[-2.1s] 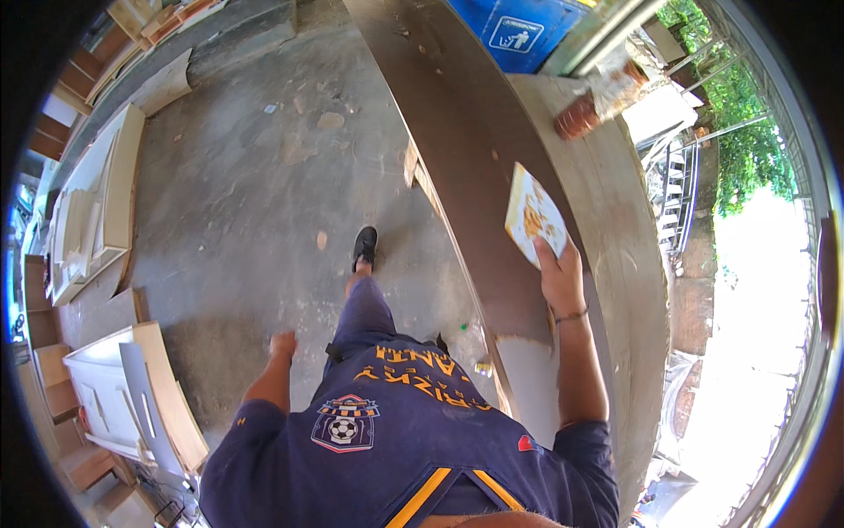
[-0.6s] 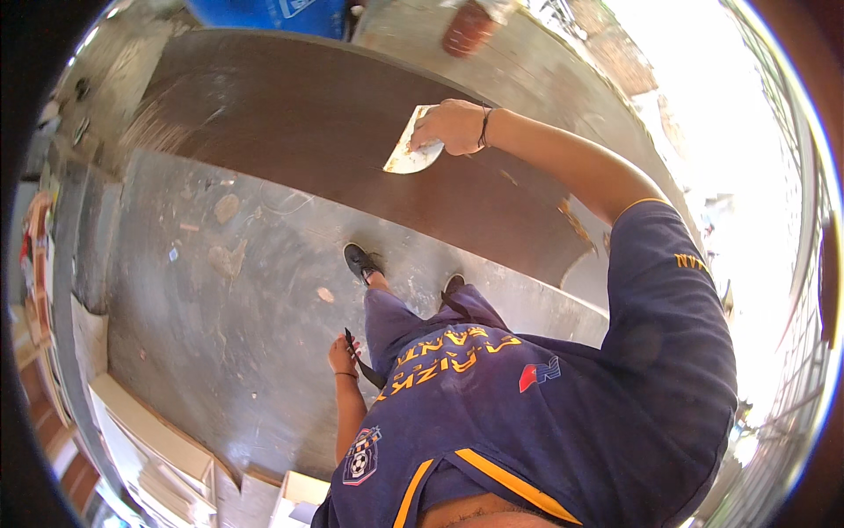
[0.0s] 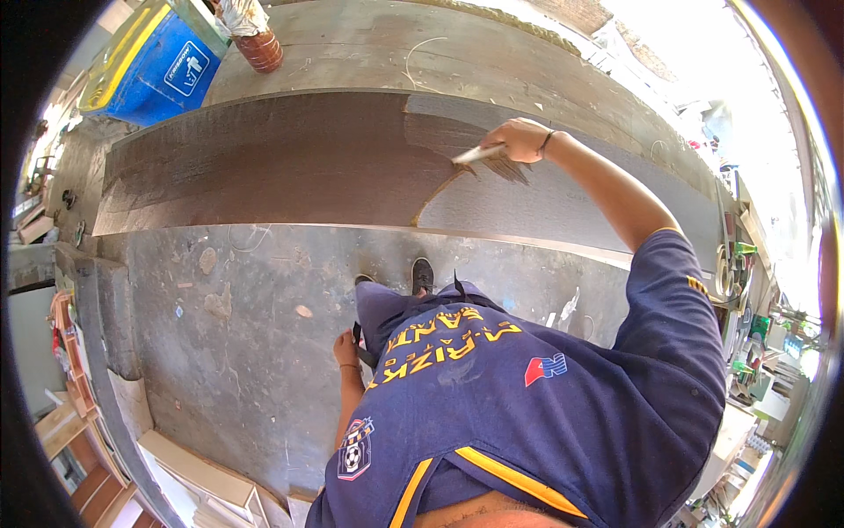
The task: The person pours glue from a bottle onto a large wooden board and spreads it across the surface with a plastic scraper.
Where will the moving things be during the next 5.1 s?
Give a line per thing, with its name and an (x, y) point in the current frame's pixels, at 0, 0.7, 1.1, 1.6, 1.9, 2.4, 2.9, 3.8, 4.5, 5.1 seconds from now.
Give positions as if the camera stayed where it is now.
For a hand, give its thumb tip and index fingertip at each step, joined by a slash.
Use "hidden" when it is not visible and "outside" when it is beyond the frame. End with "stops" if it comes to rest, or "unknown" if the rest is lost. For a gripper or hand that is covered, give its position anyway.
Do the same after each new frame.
white plastic scraper: (476, 154) (452, 155) (435, 161) (385, 277) (462, 157) (430, 210) (452, 274) (557, 160) (526, 196) (535, 114)
long wooden laminate board: (363, 158) (368, 163) (362, 178) (371, 169) (377, 176) (388, 168) (408, 174) (403, 175) (388, 185) (389, 169)
left hand: (347, 328)/(355, 334) (487, 221)/(497, 234) (475, 232)/(483, 245) (482, 229)/(476, 236) (489, 230)/(488, 239) (519, 234)/(519, 244) (532, 241)/(537, 250) (521, 235)/(530, 253) (505, 262)/(507, 275) (502, 229)/(504, 241)
right hand: (508, 151)/(478, 149) (477, 174)/(461, 161) (459, 177)/(449, 168) (431, 262)/(411, 256) (482, 172)/(473, 162) (482, 216)/(461, 207) (488, 268)/(466, 260) (575, 173)/(566, 142) (543, 195)/(537, 181) (553, 119)/(543, 109)

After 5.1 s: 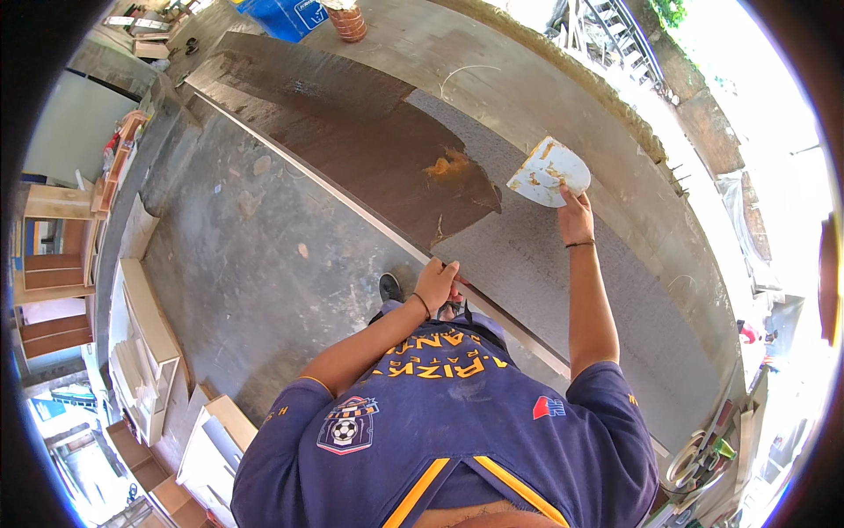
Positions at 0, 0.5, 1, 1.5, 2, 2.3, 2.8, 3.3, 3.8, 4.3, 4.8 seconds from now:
white plastic scraper: (549, 173) (476, 208) (429, 137) (445, 51) (490, 160) (467, 161) (495, 89) (506, 118) (518, 217) (567, 196) (596, 144)
long wooden laminate board: (389, 158) (386, 155) (374, 154) (374, 143) (407, 157) (401, 156) (405, 155) (416, 164) (424, 170) stops
left hand: (455, 263)/(452, 275) (460, 267)/(455, 282) (473, 280)/(471, 300) (473, 281)/(470, 300) (466, 278)/(464, 295) (464, 278)/(461, 295) (461, 274)/(459, 290) (457, 274)/(456, 289) (451, 273)/(450, 286) (445, 268)/(444, 282) (440, 265)/(439, 280)
right hand: (564, 186)/(562, 173) (495, 206)/(493, 188) (445, 133)/(442, 112) (450, 59)/(466, 33) (507, 171)/(517, 147) (489, 159)/(489, 142) (511, 100)/(525, 79) (524, 123)/(530, 107) (536, 219)/(540, 203) (586, 207)/(596, 187) (613, 161)/(623, 148)

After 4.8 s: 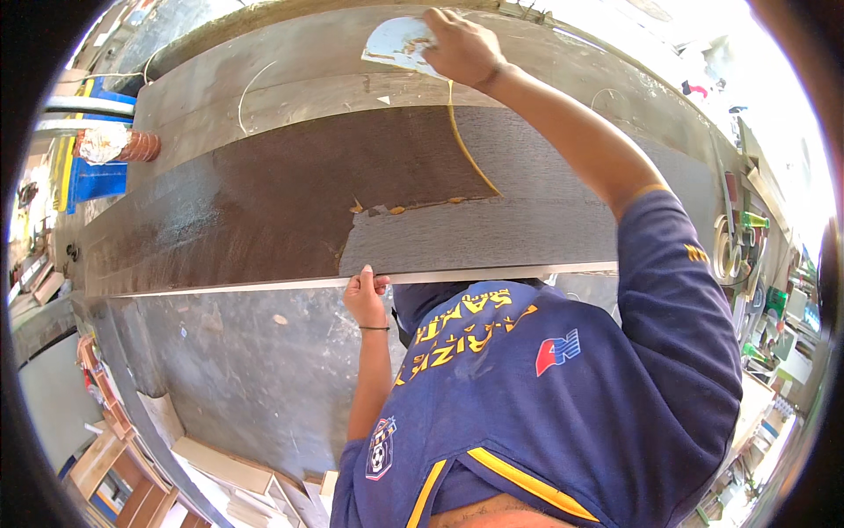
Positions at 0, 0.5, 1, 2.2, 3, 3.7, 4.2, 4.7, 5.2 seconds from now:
white plastic scraper: (402, 48) (441, 83) (519, 150) (609, 188) (570, 152) (617, 199) (553, 172) (353, 179) (330, 223)
long wooden laminate board: (283, 201) (285, 202) (286, 198) (293, 194) (284, 206) (283, 211) (291, 211) (265, 218) (255, 226)
left hand: (365, 266)/(375, 278) (360, 269)/(368, 278) (359, 269)/(368, 281) (351, 270)/(357, 282) (354, 264)/(360, 274) (368, 259)/(375, 265) (373, 256)/(381, 262) (366, 271)/(375, 268) (349, 273)/(359, 271)
right hand: (432, 49)/(432, 28) (464, 80)/(460, 62) (538, 136)/(535, 126) (622, 173)/(621, 163) (589, 163)/(601, 149) (641, 199)/(647, 189) (553, 178)/(554, 165) (368, 198)/(363, 179) (352, 229)/(329, 217)

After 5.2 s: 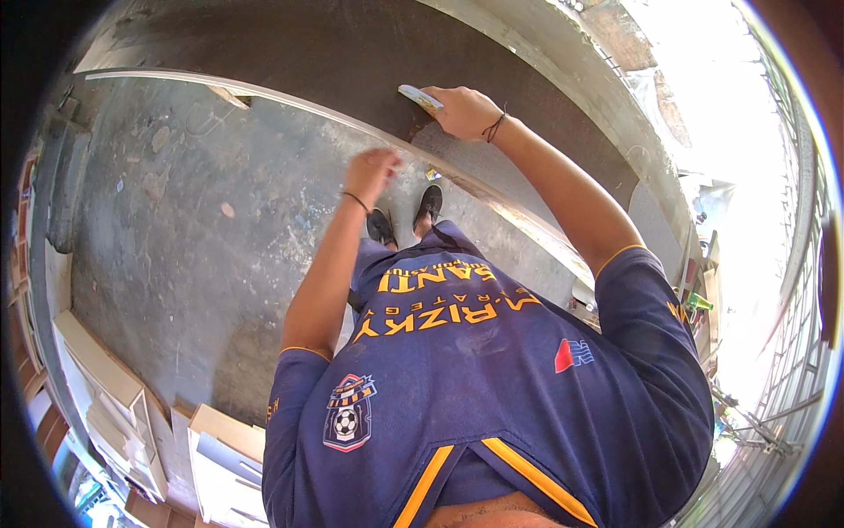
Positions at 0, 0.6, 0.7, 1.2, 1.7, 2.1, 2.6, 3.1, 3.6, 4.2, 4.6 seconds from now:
white plastic scraper: (421, 98) (437, 89) (442, 133) (405, 120) (456, 130) (525, 136) (513, 146) (515, 179) (508, 220) (546, 172) (507, 139)
long wooden laminate board: (350, 55) (355, 51) (360, 49) (338, 53) (350, 54) (371, 63) (382, 74) (394, 81) (412, 92) (408, 88) (426, 106)
left hand: (399, 154)/(402, 160) (482, 178)/(485, 195) (484, 178)/(484, 184) (485, 180)/(485, 196) (517, 203)/(511, 213) (515, 207)/(514, 219) (538, 220)/(534, 231) (560, 242)/(558, 246) (571, 254)/(570, 258) (570, 253)/(568, 263) (564, 254)/(557, 256)
right hand: (440, 113)/(421, 94) (464, 126)/(447, 100) (445, 155)/(432, 133) (438, 146)/(423, 132) (482, 159)/(467, 141) (530, 160)/(519, 142) (540, 183)/(525, 162) (549, 210)/(530, 188) (547, 238)/(529, 217) (564, 188)/(549, 173) (523, 154)/(502, 149)

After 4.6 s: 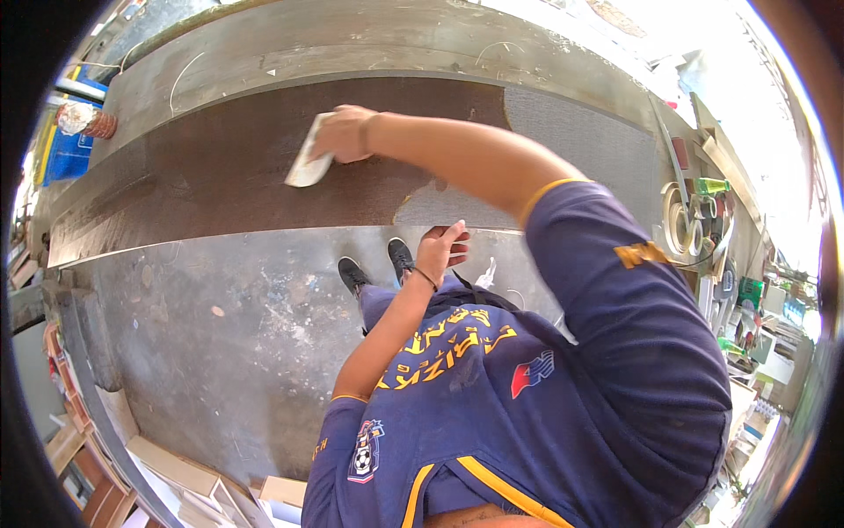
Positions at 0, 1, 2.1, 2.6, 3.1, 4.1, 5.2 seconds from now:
white plastic scraper: (311, 153) (397, 202) (396, 190) (224, 238) (233, 106) (354, 402) (467, 396)
glue bottle with white wrapping: (84, 120) (84, 120) (84, 120) (84, 120) (84, 120) (95, 107) (200, 81)
long wooden laminate board: (277, 158) (324, 152) stops
left hand: (460, 226)/(461, 231) (326, 231)/(330, 227) (291, 250)/(291, 238) (210, 336)/(210, 328) (92, 224)/(87, 228) (104, 97)/(93, 102) (200, 42)/(239, 25)
right hand: (337, 154)/(317, 163) (426, 226)/(424, 216) (425, 216)/(409, 194) (242, 238)/(235, 223) (242, 127)/(246, 110) (350, 406)/(360, 408) (457, 402)/(470, 399)

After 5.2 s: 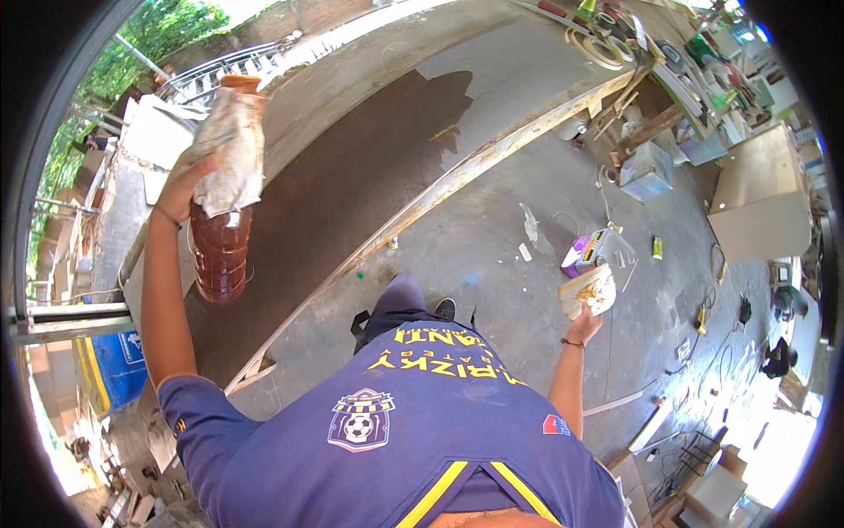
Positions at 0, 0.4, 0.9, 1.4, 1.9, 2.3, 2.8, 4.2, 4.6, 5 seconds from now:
white plastic scraper: (587, 292) (584, 230) (590, 136) (584, 85) (580, 62) (435, 7) (505, 77) (510, 55) (500, 47) (469, 64)
glue bottle with white wrapping: (227, 189) (303, 153) (307, 132) (351, 98) (420, 36) (396, 30) (314, 43) (347, 54) stops
long wooden laminate board: (316, 205) (316, 205) (316, 205) (316, 205) (316, 205) (316, 205) (316, 205) (330, 222) (291, 260) (251, 291)
left hand: (212, 160)/(225, 145) (317, 138)/(322, 134) (320, 141)/(312, 141) (358, 112)/(343, 111) (419, 51)/(405, 37) (397, 60)/(363, 37) (317, 48)/(286, 55) (447, 164)/(460, 168) (386, 224)/(393, 223) (328, 252)/(336, 250)
right hand: (584, 301)/(591, 293) (585, 240)/(592, 230) (595, 142)/(597, 138) (593, 90)/(590, 88) (587, 67)/(583, 65) (471, 21)/(453, 9) (517, 80)/(509, 79) (521, 54)/(515, 51) (512, 48)/(505, 46) (485, 63)/(475, 62)

